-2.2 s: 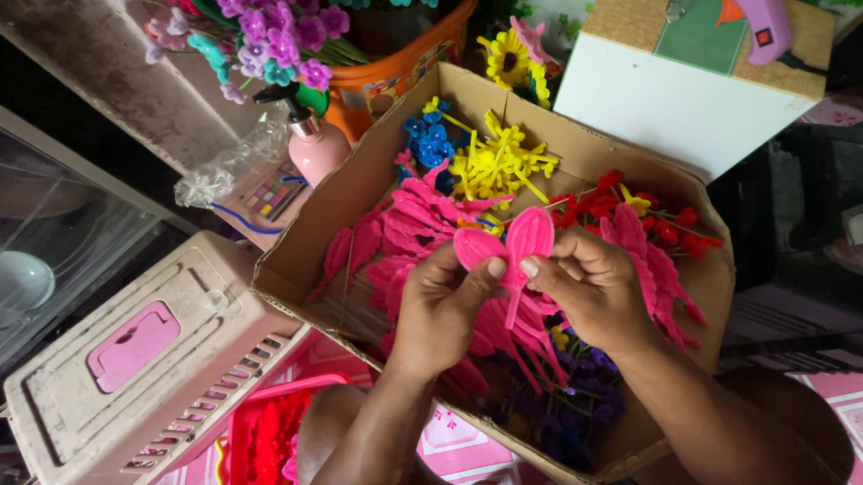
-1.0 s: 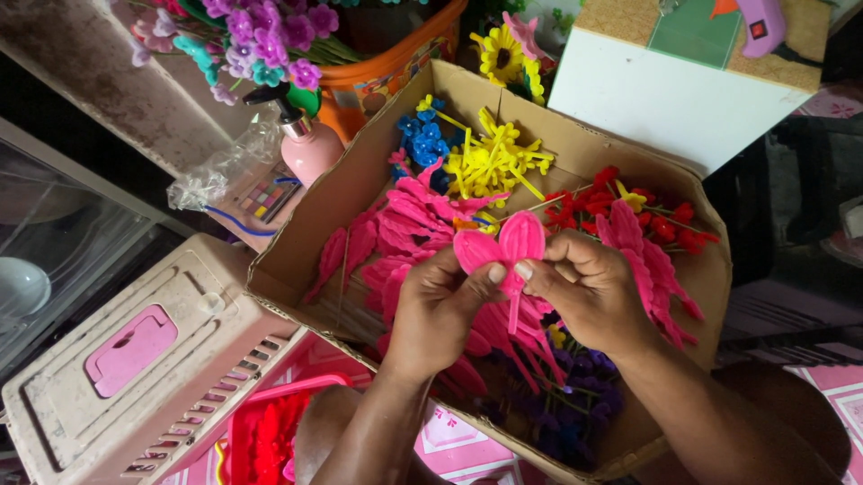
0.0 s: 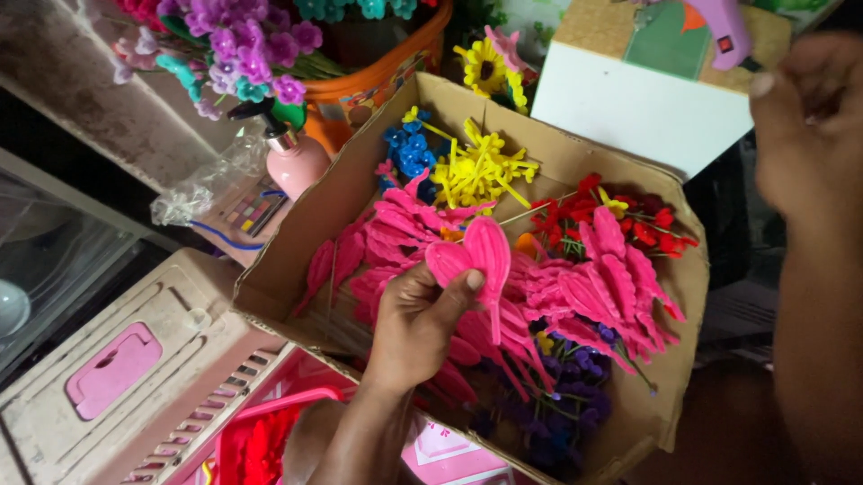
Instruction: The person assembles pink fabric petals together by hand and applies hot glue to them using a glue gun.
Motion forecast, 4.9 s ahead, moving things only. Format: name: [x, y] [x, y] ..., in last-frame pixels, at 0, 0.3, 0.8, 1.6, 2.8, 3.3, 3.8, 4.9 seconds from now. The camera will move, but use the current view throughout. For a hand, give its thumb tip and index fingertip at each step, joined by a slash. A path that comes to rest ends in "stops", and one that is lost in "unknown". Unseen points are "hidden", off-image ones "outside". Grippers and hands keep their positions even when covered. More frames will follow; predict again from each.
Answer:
pink hot glue gun: [719, 24] [704, 9] [698, 139] [607, 345] [608, 344] [620, 339] [622, 335] [618, 327]
left hand: [476, 275]/[482, 286] [473, 273]/[479, 283] [464, 270]/[469, 276] [462, 288]/[472, 283] [462, 288]/[470, 285] [464, 291]/[475, 287] [464, 291]/[475, 285] [469, 296]/[478, 302]
right hand: [762, 76]/[784, 62] [710, 19]/outside [721, 186]/[681, 136] [633, 387]/[614, 317] [618, 385]/[612, 327] [627, 384]/[620, 327] [625, 381]/[625, 342] [636, 366]/[639, 310]

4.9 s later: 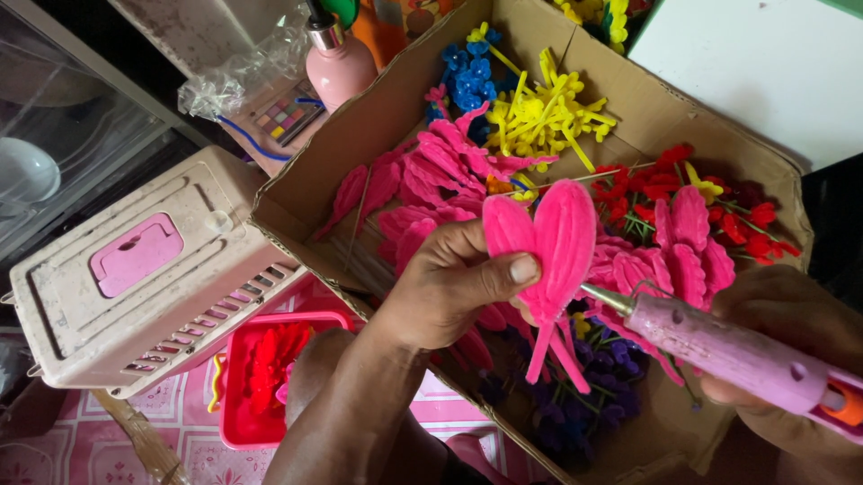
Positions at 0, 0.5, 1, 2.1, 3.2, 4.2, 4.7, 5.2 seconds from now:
pink fabric petal cluster: [547, 245] [552, 249] [546, 267] [513, 214] [528, 285] [474, 235] [488, 230] [498, 229]
pink hot glue gun: [748, 361] [765, 353] outside hidden hidden hidden hidden hidden
pink fabric petal: hidden hidden hidden hidden [608, 202] [625, 198] [636, 209] [669, 249]
left hand: [531, 270]/[540, 279] [536, 274]/[544, 278] [533, 290]/[523, 296] [509, 239]/[518, 237] [519, 309]/[525, 311] [464, 272]/[472, 264] [479, 255]/[488, 251] [495, 248]/[496, 250]
right hand: [704, 388]/[726, 324] [712, 380]/[735, 317] outside [624, 295]/[614, 291] [619, 203]/[601, 204] [623, 226]/[665, 173] [626, 231]/[650, 190] [629, 265]/[632, 235]

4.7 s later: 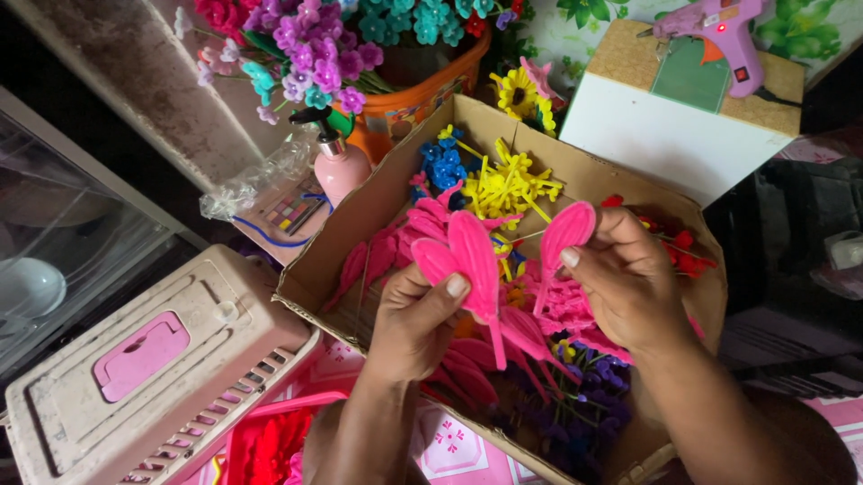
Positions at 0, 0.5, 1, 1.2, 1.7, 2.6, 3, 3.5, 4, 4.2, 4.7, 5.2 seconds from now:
pink fabric petal cluster: [464, 264] [471, 261] [467, 254] [468, 248] [479, 253] [494, 257] [496, 257] [501, 260] [506, 262] [507, 264] [504, 276] [504, 278]
pink fabric petal: [568, 236] [590, 256] [581, 230] [596, 239] [551, 246] [556, 249] [560, 250] [564, 251] [567, 251] [570, 250] [556, 261] [554, 266]
left hand: [460, 284]/[467, 280] [471, 275]/[472, 277] [467, 271]/[469, 274] [469, 264]/[476, 271] [480, 266]/[484, 274] [494, 269]/[498, 279] [499, 271]/[503, 285] [505, 274]/[505, 286] [514, 276]/[515, 290] [516, 282]/[515, 292] [531, 294]/[524, 281] [528, 290]/[526, 286]
right hand: [565, 253]/[574, 222] [567, 272]/[564, 250] [576, 260]/[590, 203] [586, 271]/[583, 247] [544, 266]/[550, 257] [544, 269]/[550, 262] [547, 267]/[555, 260] [550, 267]/[558, 262] [553, 268]/[563, 263] [556, 268]/[567, 265] [542, 282]/[552, 277] [545, 287]/[554, 281]

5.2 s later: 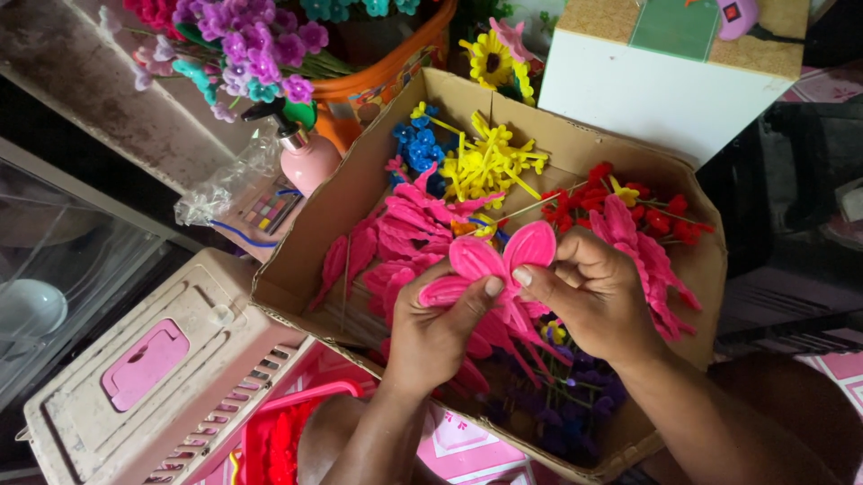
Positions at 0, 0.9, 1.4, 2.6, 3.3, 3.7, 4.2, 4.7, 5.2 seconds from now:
pink fabric petal cluster: [475, 271] [470, 263] [468, 263] [472, 270] [459, 271] [452, 271] [466, 274] [461, 284] [468, 288]
pink hot glue gun: [734, 15] [734, 15] [734, 15] [734, 15] [734, 15] [734, 15] outside [654, 330] [606, 326]
pink fabric petal: [529, 252] [516, 238] [511, 238] hidden hidden hidden hidden hidden hidden
left hand: [500, 282]/[497, 278] [491, 272]/[486, 262] [492, 269]/[485, 263] [487, 270]/[485, 269] [461, 259]/[466, 265] [452, 262]/[458, 263] [464, 262]/[464, 279] [461, 269]/[456, 270] [468, 275]/[462, 290]
right hand: [520, 276]/[529, 268] [509, 284]/[504, 281] [513, 283]/[501, 283] [507, 290]/[512, 296] [604, 308]/[595, 259] unknown

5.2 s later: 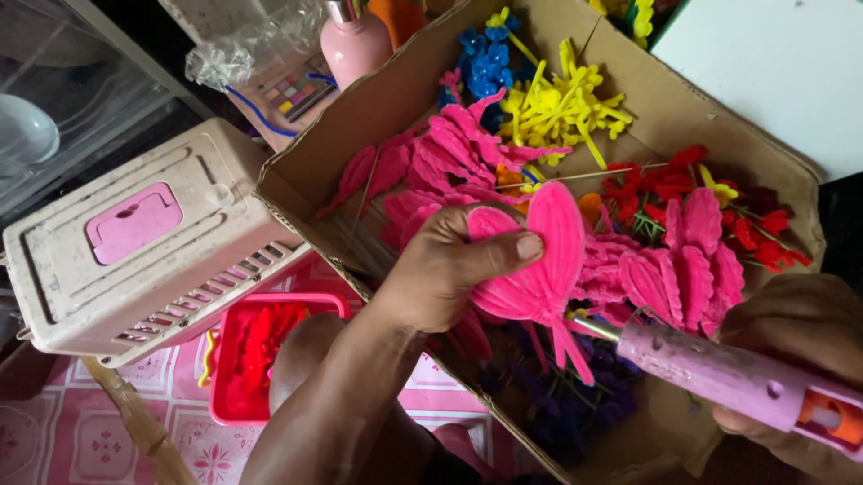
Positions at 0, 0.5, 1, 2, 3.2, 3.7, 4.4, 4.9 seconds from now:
pink fabric petal cluster: [531, 263] [534, 270] [534, 271] [534, 273] [535, 276] [535, 278] [538, 284] [541, 289]
pink hot glue gun: [735, 379] [725, 376] [717, 373] [721, 371] [728, 368] [735, 367] [743, 364] [751, 363]
left hand: [537, 246]/[524, 262] [538, 253]/[537, 263] [539, 255]/[536, 264] [538, 258]/[539, 261] [540, 263]/[541, 264] [539, 265]/[542, 266] [544, 272]/[544, 270] [548, 277]/[543, 278]
right hand: [725, 421]/[726, 333] [723, 416]/[721, 334] [717, 413]/[716, 335] [718, 412]/[717, 334] [724, 412]/[725, 331] [731, 410]/[735, 332] [740, 414]/[730, 348] [753, 414]/[750, 335]

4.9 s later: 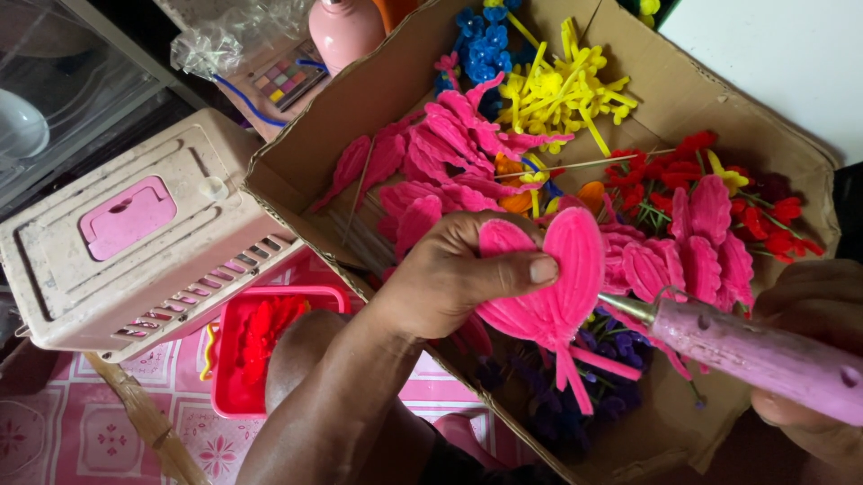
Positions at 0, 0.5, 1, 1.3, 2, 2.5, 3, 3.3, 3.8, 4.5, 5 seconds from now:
pink fabric petal cluster: [543, 283] [541, 283] [541, 282] [540, 281] [538, 271] [514, 286] [509, 264] [441, 220] [456, 229] [533, 328] [530, 259]
pink hot glue gun: [765, 358] [755, 368] [753, 369] [759, 381] [755, 396] outside outside stops
pink fabric petal: hidden hidden hidden hidden hidden hidden hidden hidden [547, 268] [628, 222] [667, 279]
left hand: [550, 270]/[546, 271] [548, 270]/[545, 268] [548, 270]/[547, 265] [545, 268]/[547, 263] [541, 260]/[540, 258] [520, 266]/[511, 273] [510, 250]/[503, 244] [441, 208]/[423, 227] [454, 213]/[439, 226] [540, 311]/[544, 298] [542, 247]/[545, 261]
right hand: [764, 408]/[762, 326] [756, 411]/[751, 327] [740, 426]/[731, 355] [765, 426]/[742, 357] [752, 438]/[739, 359] outside outside [640, 276]/[639, 266] [562, 292]/[568, 275] [642, 245]/[629, 229] [664, 314]/[657, 298]

